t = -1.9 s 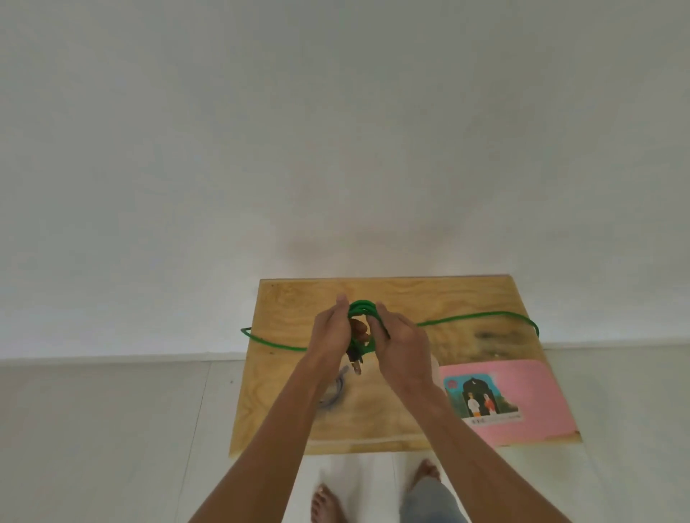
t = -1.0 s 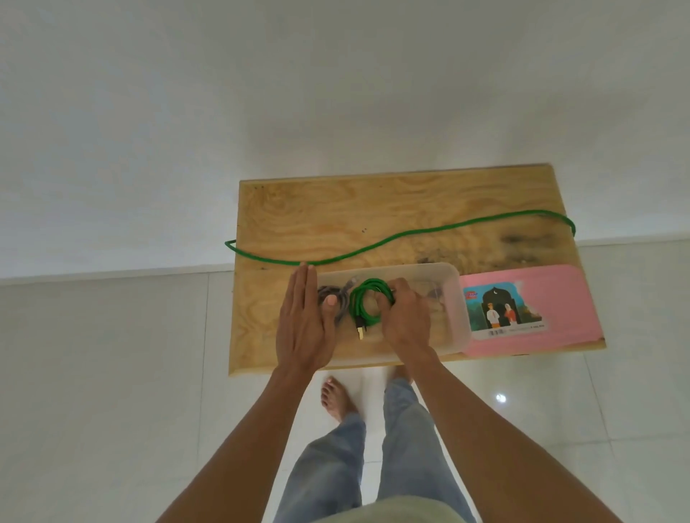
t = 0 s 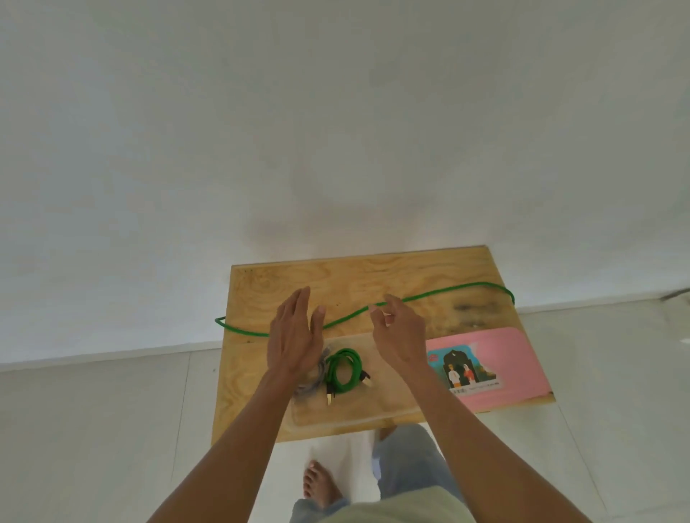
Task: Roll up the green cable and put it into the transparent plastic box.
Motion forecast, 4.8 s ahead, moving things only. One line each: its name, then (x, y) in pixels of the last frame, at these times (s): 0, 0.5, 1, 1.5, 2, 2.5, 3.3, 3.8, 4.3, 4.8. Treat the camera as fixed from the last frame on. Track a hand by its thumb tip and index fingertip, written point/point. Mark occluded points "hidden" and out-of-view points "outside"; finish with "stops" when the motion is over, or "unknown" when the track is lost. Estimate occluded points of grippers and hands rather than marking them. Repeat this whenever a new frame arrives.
green cable: (361, 311) (361, 311) (376, 321) (329, 258) (283, 249) (283, 178) (367, 180) (365, 199) (371, 170) (386, 242)
left hand: (321, 306)/(306, 287) (361, 303)/(355, 296) (349, 309)/(340, 310) (291, 262)/(287, 276) (237, 264)/(238, 275) (223, 146)/(227, 176) (328, 188)/(342, 229) (389, 136)/(399, 173) (438, 126)/(461, 132) (385, 47)/(407, 45)
right hand: (375, 305)/(385, 293) (419, 295)/(417, 284) (422, 301)/(416, 294) (373, 255)/(374, 253) (327, 249)/(321, 242) (283, 245)/(300, 188) (370, 102)/(361, 120) (394, 141)/(376, 119) (386, 132)/(377, 139) (385, 145)/(391, 180)

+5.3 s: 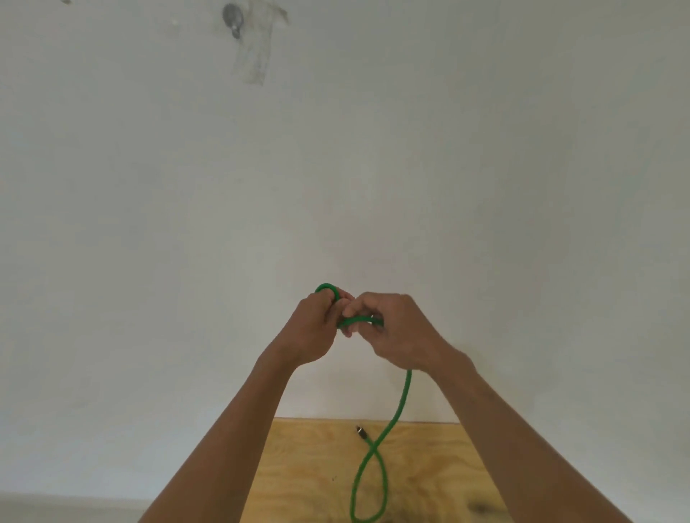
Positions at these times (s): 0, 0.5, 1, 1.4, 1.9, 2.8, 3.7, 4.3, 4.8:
green cable: (361, 321) (362, 326) (356, 287) (339, 290) (344, 320) (319, 307) (350, 298) (331, 321) (350, 326)
left hand: (338, 300)/(347, 314) (368, 295)/(385, 323) (353, 242)/(368, 241) (328, 264)/(339, 277) (353, 285)/(368, 314) (329, 278)/(341, 298) (349, 257)/(373, 282) (344, 301)/(345, 339) (343, 277)/(365, 343)
right hand: (358, 327)/(344, 319) (358, 291)/(355, 292) (357, 302)/(349, 305) (350, 294)/(337, 286) (348, 280)/(344, 277) (336, 333)/(326, 319) (355, 329)/(347, 336) (356, 314)/(349, 311) (361, 291)/(357, 307)

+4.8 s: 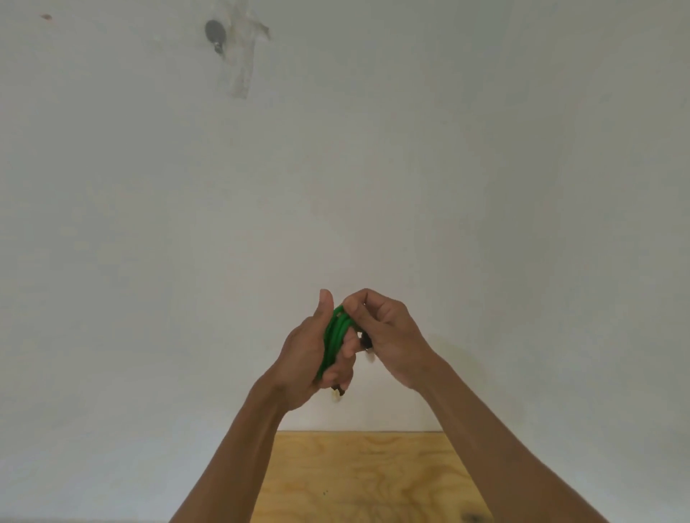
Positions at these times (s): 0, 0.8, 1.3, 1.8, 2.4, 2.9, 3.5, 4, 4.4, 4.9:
green cable: (335, 338) (343, 320) (325, 320) (333, 326) (336, 329) (329, 327) (330, 341) (329, 367) (320, 377) (302, 418)
left hand: (327, 288)/(350, 355) (357, 289)/(349, 334) (304, 281)/(306, 326) (308, 287)/(328, 323) (320, 289)/(325, 326) (341, 295)/(317, 318) (348, 323)/(338, 330) (345, 338)/(331, 355) (318, 333)/(311, 373) (267, 382)/(290, 419)
right hand: (346, 302)/(342, 318) (349, 290)/(343, 301) (355, 311)/(343, 301) (322, 311)/(336, 298) (324, 324)/(340, 334) (357, 321)/(344, 334) (335, 347)/(333, 329) (350, 331)/(350, 366) (321, 377)/(324, 372) (310, 418)/(319, 401)

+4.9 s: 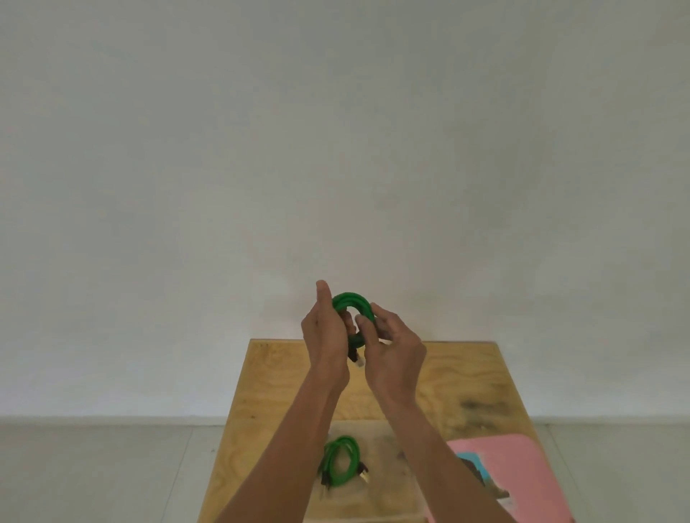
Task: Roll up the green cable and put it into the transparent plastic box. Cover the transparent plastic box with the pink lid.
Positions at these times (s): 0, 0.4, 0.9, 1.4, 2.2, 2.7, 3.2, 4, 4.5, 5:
green cable: (353, 319) (361, 373) (391, 445) (379, 457) (380, 461) (380, 461) (380, 461) (380, 461) (380, 461) hidden
pink lid with picture sticker: (503, 480) (503, 480) (503, 480) (503, 480) (503, 480) (503, 480) (495, 481) (517, 447) (452, 404) (353, 470)
left hand: (323, 284)/(346, 318) (339, 339)/(356, 362) (310, 434)/(298, 416) (313, 450)/(295, 423) (318, 439)/(297, 416) (437, 422)/(419, 404) (491, 486)/(464, 463) (524, 458)/(461, 417) (443, 411)/(375, 369) (348, 489)/(283, 443)
right hand: (364, 318)/(371, 304) (370, 372)/(373, 356) (401, 442)/(402, 429) (388, 452)/(392, 438) (393, 437)/(400, 422) (510, 433)/(501, 414) (534, 469)/(537, 444) (544, 453)/(565, 429) (474, 402)/(502, 379) (382, 465)/(417, 434)

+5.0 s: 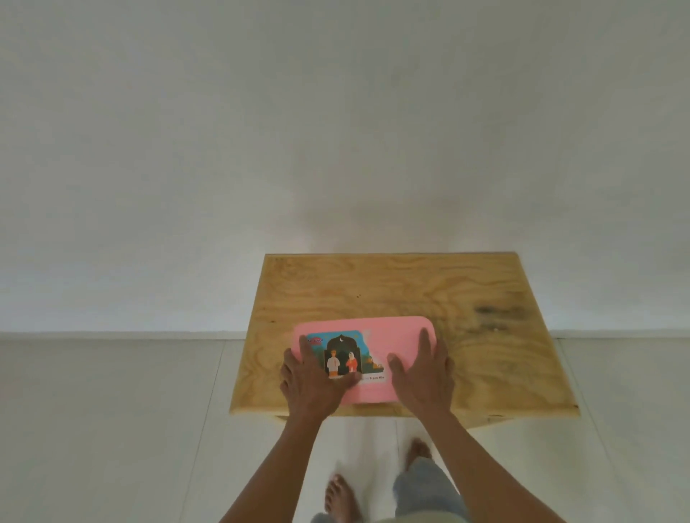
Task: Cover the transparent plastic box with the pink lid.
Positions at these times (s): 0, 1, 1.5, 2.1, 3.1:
pink lid with picture sticker: (365, 358) (366, 358) (368, 361) (366, 280) (366, 259)
transparent plastic box: (365, 407) (365, 407) (366, 360) (367, 313) (366, 290)
left hand: (362, 374)/(300, 337) (354, 362)/(317, 330) (357, 368)/(323, 343) (355, 282)/(326, 265) (352, 260)/(328, 244)
right hand: (394, 355)/(428, 329) (391, 362)/(414, 334) (394, 370)/(414, 346) (390, 287)/(409, 272) (387, 262)/(405, 245)

